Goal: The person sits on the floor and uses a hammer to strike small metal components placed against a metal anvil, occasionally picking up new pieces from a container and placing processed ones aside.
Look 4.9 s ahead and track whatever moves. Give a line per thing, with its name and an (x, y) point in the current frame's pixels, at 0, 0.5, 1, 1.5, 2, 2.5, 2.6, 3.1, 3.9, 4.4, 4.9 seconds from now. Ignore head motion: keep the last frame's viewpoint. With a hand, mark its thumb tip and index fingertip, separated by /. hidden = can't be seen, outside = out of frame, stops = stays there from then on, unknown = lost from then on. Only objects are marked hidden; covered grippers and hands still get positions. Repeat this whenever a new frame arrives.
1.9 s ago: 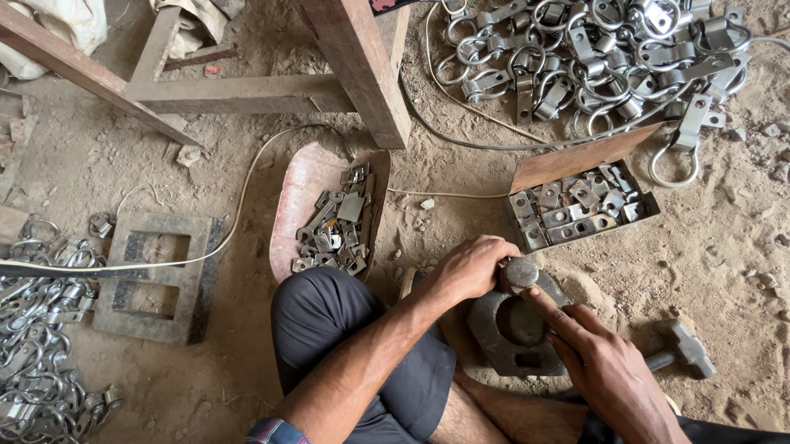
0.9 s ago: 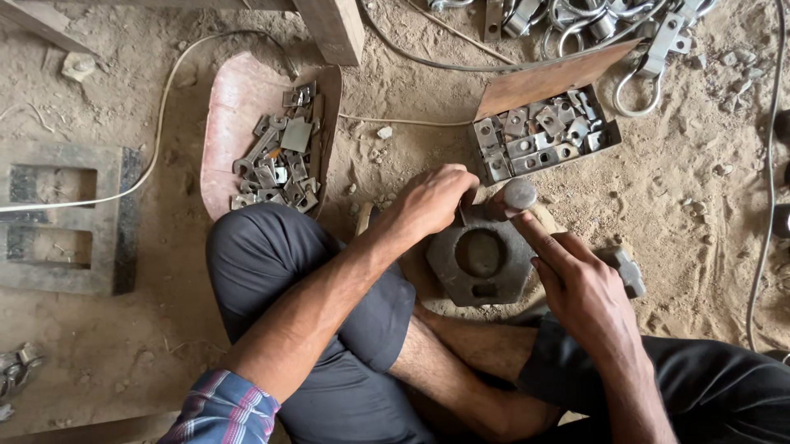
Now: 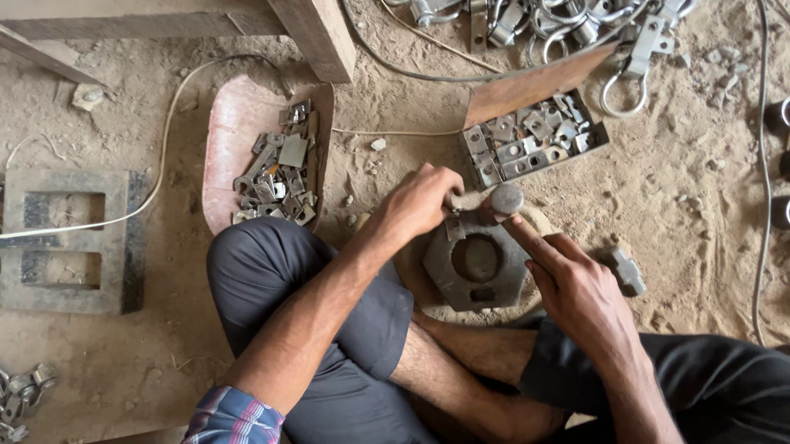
wooden-handled hammer: (522, 231) (513, 234) (492, 233) (515, 235) stops
small metal plate with a hole: (453, 223) (453, 222) (449, 207) (503, 137) (485, 158) (237, 149) (233, 169) hidden hidden hidden hidden
left hand: (438, 203)/(456, 192) (415, 167)/(433, 154) (439, 198)/(445, 190) (474, 138)/(475, 128) (480, 161)/(480, 147) (256, 155)/(248, 124) (257, 178)/(248, 144) (278, 201)/(270, 155) (274, 193)/(275, 159) (266, 179)/(273, 160) (257, 167)/(257, 144)
right hand: (528, 264)/(515, 220) (511, 258)/(502, 218) (499, 266)/(485, 217) (526, 267)/(506, 216) (525, 271)/(513, 218) (523, 266)/(514, 216) (521, 265)/(512, 216) (521, 265)/(510, 217) (519, 264)/(510, 215) (522, 266)/(510, 214) (519, 266)/(502, 215)

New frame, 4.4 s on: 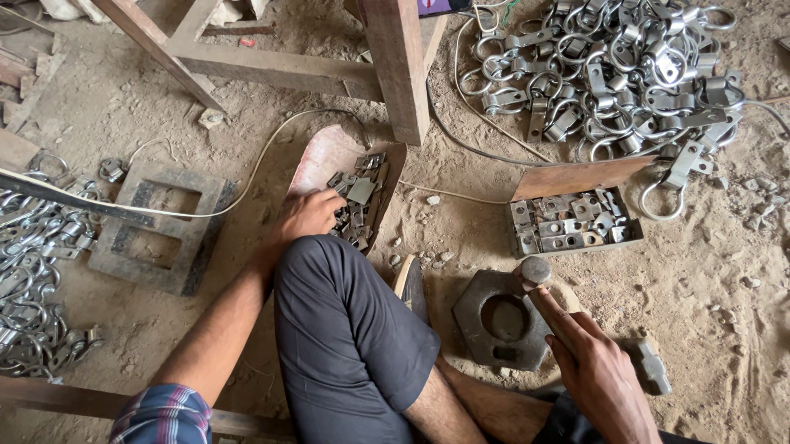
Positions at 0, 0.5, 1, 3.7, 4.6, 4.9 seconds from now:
wooden-handled hammer: (546, 303) (543, 303) (541, 339) hidden (545, 359) (545, 359)
left hand: (333, 218)/(342, 204) (329, 207)/(333, 189) (411, 212)/(417, 181) (540, 312)/(542, 299) (507, 283)/(512, 269) (445, 232)/(452, 224)
right hand: (545, 335)/(540, 285) (542, 334)/(532, 284) (540, 361)/(558, 286) outside (461, 189)/(465, 187) (433, 315)/(434, 304)

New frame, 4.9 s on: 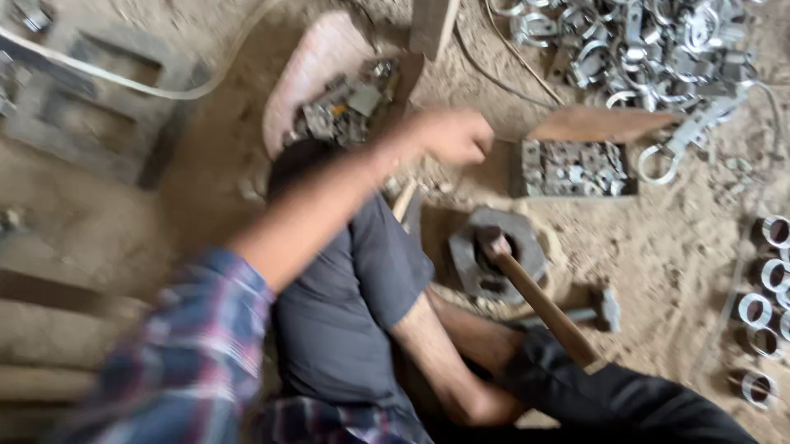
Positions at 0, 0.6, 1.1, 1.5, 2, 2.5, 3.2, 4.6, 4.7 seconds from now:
wooden-handled hammer: (533, 294) (533, 294) (533, 294) (532, 291) (541, 302) (559, 292) (531, 264) (584, 281) (582, 280)
left hand: (473, 156)/(480, 149) (382, 86)/(377, 72) (371, 116)/(368, 107) (392, 112)/(393, 98) (501, 216)/(505, 205) (522, 201)/(502, 209) (514, 169)/(496, 174) (505, 244)/(516, 214) (508, 245)/(516, 213)
right hand: (485, 245)/(480, 233) (465, 341)/(454, 315) (569, 294)/(580, 266) (538, 303)/(549, 281) (537, 319)/(547, 279) (562, 317)/(571, 274) (521, 287)/(540, 246) (568, 296)/(603, 266) (563, 295)/(602, 265)

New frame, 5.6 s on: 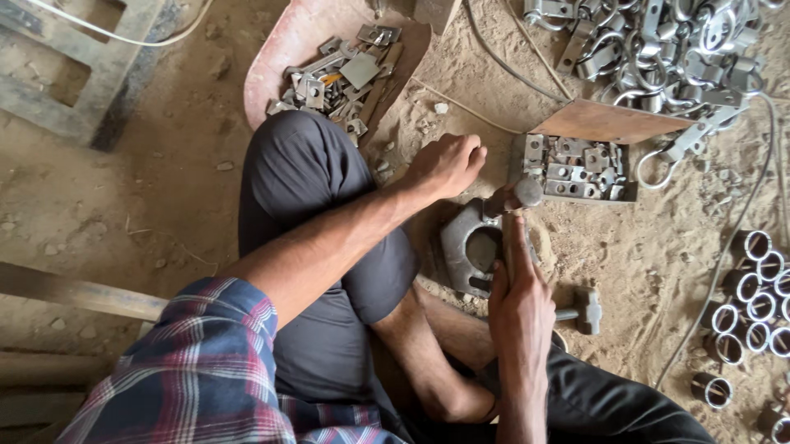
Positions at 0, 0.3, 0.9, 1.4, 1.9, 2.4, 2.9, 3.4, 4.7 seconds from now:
wooden-handled hammer: (513, 237) (510, 240) (542, 247) (502, 246) (538, 254) (530, 266) (529, 266) (531, 267) (496, 288)
small rectangular metal plate with a hole: (482, 206) (481, 205) (486, 217) (486, 217) (480, 212) (481, 213) (483, 210) (484, 210) (503, 175)
left hand: (480, 150)/(480, 149) (462, 192)/(485, 195) (462, 177)/(475, 183) (466, 179)/(472, 173) (475, 192)/(481, 191) (478, 205)/(481, 196) (480, 214)/(484, 193) (480, 204)/(485, 195) (495, 174)/(495, 162)
right hand: (500, 264)/(521, 215) (496, 267)/(518, 220) (528, 272)/(556, 233) (488, 276)/(508, 226) (520, 279)/(551, 244) (510, 290)/(543, 248) (510, 293)/(543, 253) (512, 293)/(542, 251) (493, 302)/(516, 257)

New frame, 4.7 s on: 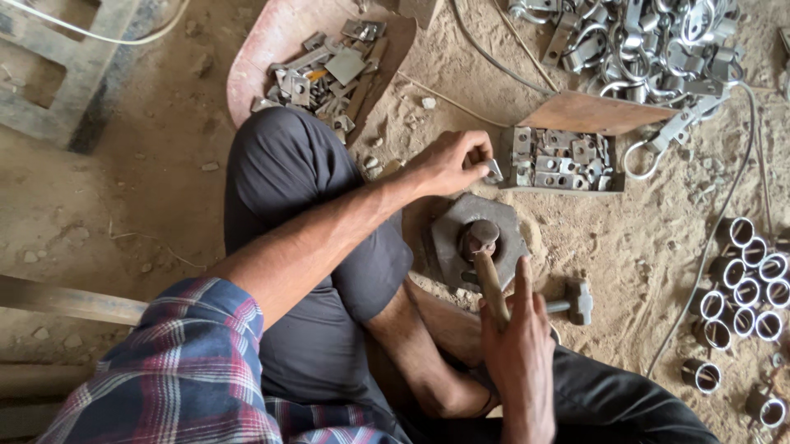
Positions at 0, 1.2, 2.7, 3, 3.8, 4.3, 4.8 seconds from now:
wooden-handled hammer: (489, 282) (502, 297) (502, 297) (502, 297) (502, 297) (487, 275) (497, 271)
small rectangular metal plate with a hole: (494, 170) (550, 127) (534, 122) (532, 127) (504, 181) (479, 195) (477, 201)
left hand: (486, 169)/(486, 157) (481, 166)/(483, 153) (481, 169)/(485, 156) (482, 168)/(487, 154) (500, 191)/(499, 182) (478, 189)/(474, 185) (467, 187)/(475, 188)
right hand: (486, 297)/(509, 252) (555, 130)/(557, 122) (545, 114)/(546, 115) (543, 133)/(546, 133) (508, 193)/(516, 172) (474, 280)/(484, 247) (478, 289)/(504, 246)

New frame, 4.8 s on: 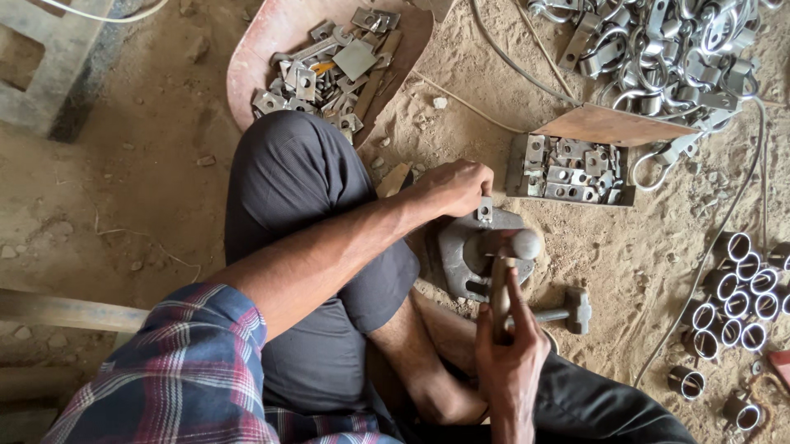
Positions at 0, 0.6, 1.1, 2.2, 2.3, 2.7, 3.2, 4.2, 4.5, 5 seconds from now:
wooden-handled hammer: (501, 284) (499, 253) (537, 251) (497, 256) (498, 252) (523, 245) (504, 253) (497, 244) (499, 246) (491, 289)
left hand: (475, 193)/(482, 194) (469, 177)/(472, 177) (467, 168)/(467, 177) (471, 175)/(472, 173) (474, 177)/(477, 177) (471, 173)/(476, 180) (479, 182)/(484, 179) (478, 183)/(482, 182) (473, 184)/(482, 187) (480, 194)/(477, 188)
right hand: (485, 306)/(515, 264) (485, 277)/(510, 240) (518, 271)/(560, 241) (489, 276)/(516, 241) (485, 278)/(512, 242) (505, 263)/(542, 234) (489, 277)/(517, 240) (480, 267)/(507, 230) (483, 266)/(521, 230) (480, 312)/(548, 280)

